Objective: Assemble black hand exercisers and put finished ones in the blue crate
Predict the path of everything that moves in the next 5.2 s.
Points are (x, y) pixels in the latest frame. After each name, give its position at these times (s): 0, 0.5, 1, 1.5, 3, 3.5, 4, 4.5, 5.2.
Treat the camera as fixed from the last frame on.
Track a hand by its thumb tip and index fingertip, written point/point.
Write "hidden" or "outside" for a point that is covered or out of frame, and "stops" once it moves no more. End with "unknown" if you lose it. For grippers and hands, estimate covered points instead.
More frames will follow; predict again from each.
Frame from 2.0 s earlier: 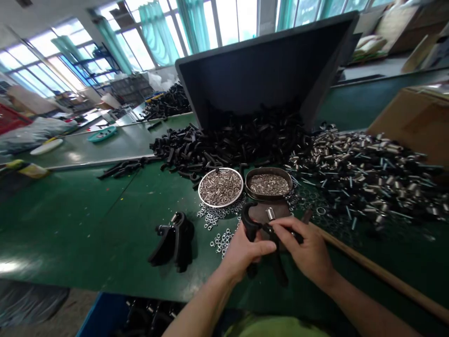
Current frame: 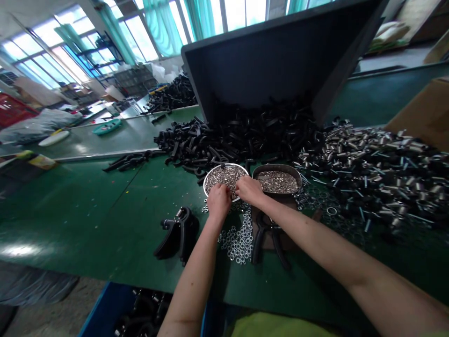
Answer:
black hand exerciser: (267, 234) (267, 234) (267, 236) (272, 234) (269, 225) (272, 229) stops
hammer with wooden handle: (361, 254) (361, 254) (361, 254) (371, 260) (392, 259) stops
left hand: (228, 192)/(230, 193) (237, 202)/(234, 205) (259, 224)/(258, 225) (269, 224)/(268, 226) (281, 243)/(275, 229) (270, 203)/(271, 199) (272, 185)/(272, 184) (267, 194)/(261, 195) (277, 228)/(272, 225)
right hand: (236, 189)/(237, 191) (268, 201)/(265, 204) (265, 211)/(259, 210) (336, 240)/(341, 240) (299, 193)/(295, 194) (285, 186)/(286, 186) (289, 189)/(284, 187) (279, 211)/(277, 211) (288, 215)/(281, 207)

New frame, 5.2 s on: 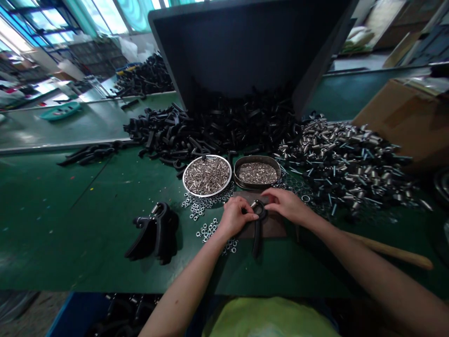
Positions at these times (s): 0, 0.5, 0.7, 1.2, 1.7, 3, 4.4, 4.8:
black hand exerciser: (255, 219) (255, 221) (255, 221) (254, 222) (251, 222) (146, 228) stops
hammer with wooden handle: (354, 240) (363, 238) (342, 223) (312, 233) (313, 254) (333, 241) (352, 255) (352, 255)
black slotted exerciser handle: hidden hidden hidden hidden hidden hidden (227, 185) (208, 222)
metal coil spring: hidden hidden hidden hidden hidden hidden (312, 146) (288, 201)
left hand: (257, 217)/(253, 215) (257, 216)/(253, 214) (257, 217)/(252, 212) (257, 217)/(251, 211) (243, 228)/(241, 224) (139, 227)/(137, 229) (232, 184)/(226, 178) (209, 221)/(213, 218)
right hand: (267, 205)/(262, 197) (326, 230)/(325, 228) (314, 212)/(302, 196) (288, 212)/(279, 201) (289, 231)/(276, 218) (322, 242)/(311, 228) (307, 143)/(311, 140) (286, 199)/(284, 199)

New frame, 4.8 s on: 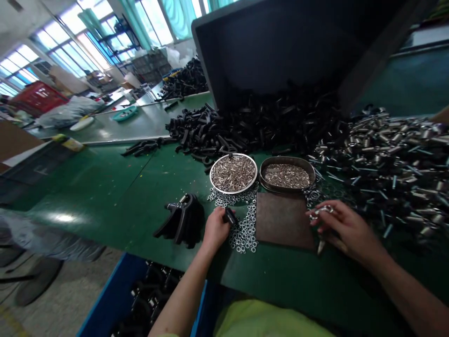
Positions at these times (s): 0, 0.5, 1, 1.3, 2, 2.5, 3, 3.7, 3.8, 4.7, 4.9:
black slotted exerciser handle: (230, 218) (239, 226) (255, 230) (259, 234) (274, 245) (291, 242) (274, 239) (284, 240) (280, 238) (272, 231) (271, 229)
metal coil spring: (321, 212) (294, 228) (291, 233) (288, 230) (296, 222) (300, 226) (283, 217) (300, 223) (291, 218) (266, 206) (264, 204)
adjusting screw with black knob: hidden hidden hidden hidden hidden hidden hidden hidden (341, 179) (282, 222) (281, 223)
left hand: (231, 218)/(235, 215) (231, 221)/(240, 220) (274, 227)/(267, 221) (279, 230)/(272, 225) (292, 236)/(284, 235) (316, 260)/(305, 249) (285, 221)/(289, 232) (297, 228)/(297, 240) (289, 222)/(293, 237) (272, 213)/(275, 220) (268, 212)/(270, 220)
right hand: (319, 208)/(317, 208) (292, 224)/(291, 223) (286, 234)/(287, 228) (283, 230)/(284, 227) (291, 224)/(289, 217) (296, 225)/(292, 221) (315, 208)/(313, 211) (317, 199)/(311, 200) (337, 187)/(331, 184) (284, 222)/(280, 219) (284, 227)/(279, 222)

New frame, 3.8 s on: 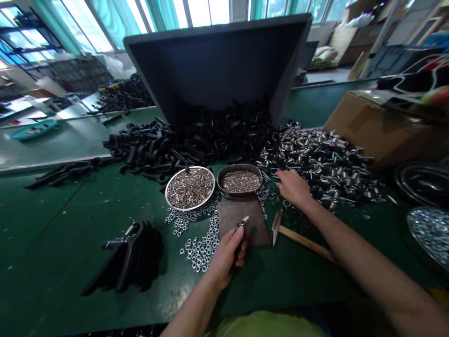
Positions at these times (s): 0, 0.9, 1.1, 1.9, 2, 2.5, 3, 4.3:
black slotted exerciser handle: (236, 243) (228, 238) (227, 237) (225, 235) (226, 233) (222, 231) (233, 235) (233, 236)
metal coil spring: (244, 221) (221, 215) (219, 214) (217, 217) (217, 216) (222, 210) hidden (238, 223)
adjusting screw with black knob: (278, 178) (236, 227) (234, 228) (233, 231) (235, 232) (232, 232) hidden hidden
left hand: (242, 226)/(249, 238) (227, 220)/(230, 227) (223, 221)/(227, 228) (221, 223)/(225, 226) (222, 223)/(226, 225) (235, 232)/(216, 223) (243, 248)/(229, 229) (241, 248)/(232, 225)
right hand: (276, 185)/(273, 183) (237, 227)/(234, 225) (236, 231)/(233, 228) (236, 228)/(232, 223) (236, 229)/(232, 224) (229, 221)/(230, 229) (193, 194)/(194, 197) (234, 209)/(235, 209)

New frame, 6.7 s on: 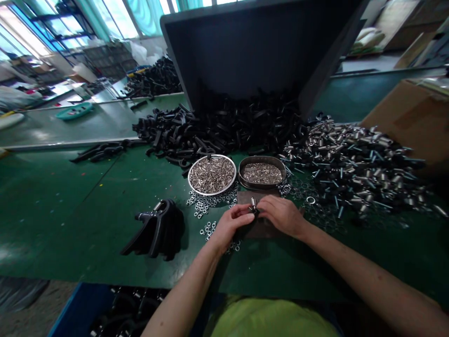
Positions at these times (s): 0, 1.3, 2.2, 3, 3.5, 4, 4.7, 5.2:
hammer with wooden handle: (354, 258) (318, 243) (323, 234) stops
black slotted exerciser handle: (251, 216) (255, 225) (255, 224) (253, 207) (272, 232) (274, 229) (271, 238) (279, 243)
metal coil spring: (253, 202) hidden (261, 211) (264, 195) (268, 203) (270, 203) (266, 197) (269, 202)
black hooked exerciser handle: hidden hidden hidden hidden hidden (181, 161) (230, 202) (250, 217)
left hand: (255, 216)/(254, 206) (262, 237)/(253, 216) (262, 238)/(252, 216) (264, 223)/(252, 200) (194, 168)/(193, 164) (187, 165)/(185, 161) (251, 216)/(239, 211) (284, 235)/(269, 218)
right hand: (259, 212)/(257, 211) (289, 226)/(276, 218) (292, 227)/(286, 212) (258, 200)/(257, 192) (264, 213)/(261, 215) (267, 211)/(266, 213) (275, 205)/(266, 209) (273, 211)/(269, 219)

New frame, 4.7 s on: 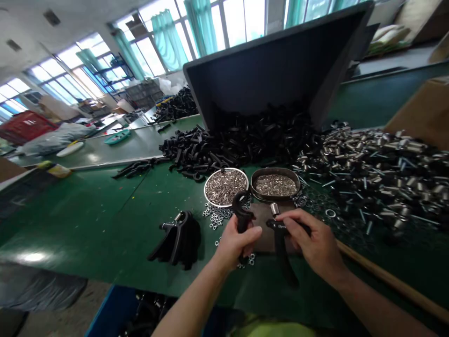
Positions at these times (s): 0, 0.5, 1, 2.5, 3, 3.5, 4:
hammer with wooden handle: (379, 274) (379, 274) (379, 274) (379, 274) (373, 270) (369, 266) (365, 263)
black slotted exerciser handle: (282, 251) (291, 257) (280, 247) (273, 247) stops
metal coil spring: (275, 210) (278, 214) (268, 221) hidden (269, 220) stops
black hooked exerciser handle: (241, 213) (261, 229) (253, 228) (253, 239) (253, 239) (256, 233) (258, 229)
left hand: (260, 228)/(250, 223) (295, 248)/(280, 231) (279, 245)/(252, 203) (228, 195)/(228, 195) (248, 217)/(248, 216) (253, 222)/(259, 221) (264, 224)/(264, 226)
right hand: (283, 217)/(276, 221) (282, 223)/(280, 232) (274, 226)/(272, 232) (234, 194)/(236, 194) (270, 203)/(266, 206) (266, 212)/(260, 210) (336, 252)/(342, 247)

